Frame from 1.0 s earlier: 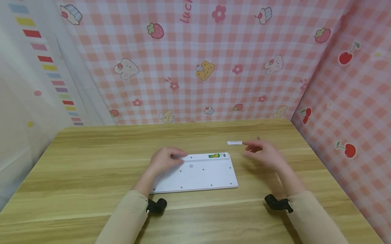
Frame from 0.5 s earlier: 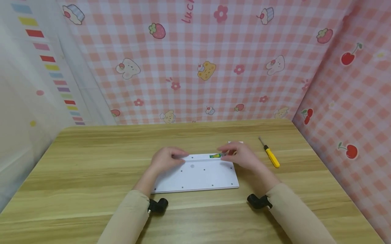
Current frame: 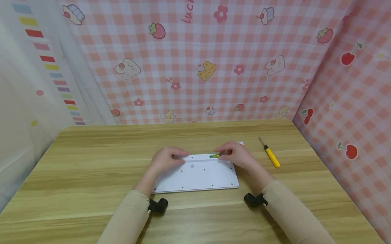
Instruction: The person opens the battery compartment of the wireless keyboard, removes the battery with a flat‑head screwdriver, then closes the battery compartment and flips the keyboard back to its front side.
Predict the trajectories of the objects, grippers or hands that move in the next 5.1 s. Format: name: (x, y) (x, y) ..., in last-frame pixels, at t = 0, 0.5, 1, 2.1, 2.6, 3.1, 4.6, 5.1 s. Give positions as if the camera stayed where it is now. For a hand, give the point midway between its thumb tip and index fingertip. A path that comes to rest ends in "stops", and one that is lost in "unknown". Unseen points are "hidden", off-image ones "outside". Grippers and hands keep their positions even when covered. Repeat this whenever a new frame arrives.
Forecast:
green and yellow battery: (215, 156) (215, 157) (216, 157) (211, 141) stops
right hand: (214, 153) (215, 153) (217, 154) (211, 139) (212, 140) (212, 140) (231, 141) (233, 142)

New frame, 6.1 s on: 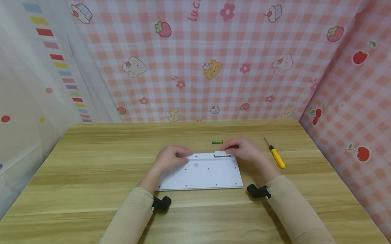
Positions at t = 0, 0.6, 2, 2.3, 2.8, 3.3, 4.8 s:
left hand: (190, 155) (190, 155) (190, 155) (190, 155) (191, 155) (195, 157) (235, 171)
right hand: (221, 149) (220, 151) (221, 154) (221, 154) (221, 154) (231, 153) (256, 150)

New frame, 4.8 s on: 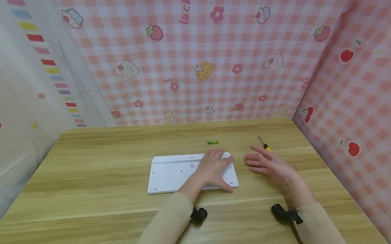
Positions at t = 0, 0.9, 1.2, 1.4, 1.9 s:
white wireless keyboard: (193, 173) (200, 164) (200, 153) (198, 149) (196, 140)
left hand: (230, 171) (236, 157) (229, 142) (223, 133) (197, 121)
right hand: (250, 149) (240, 148) (232, 150) (227, 149) (222, 151)

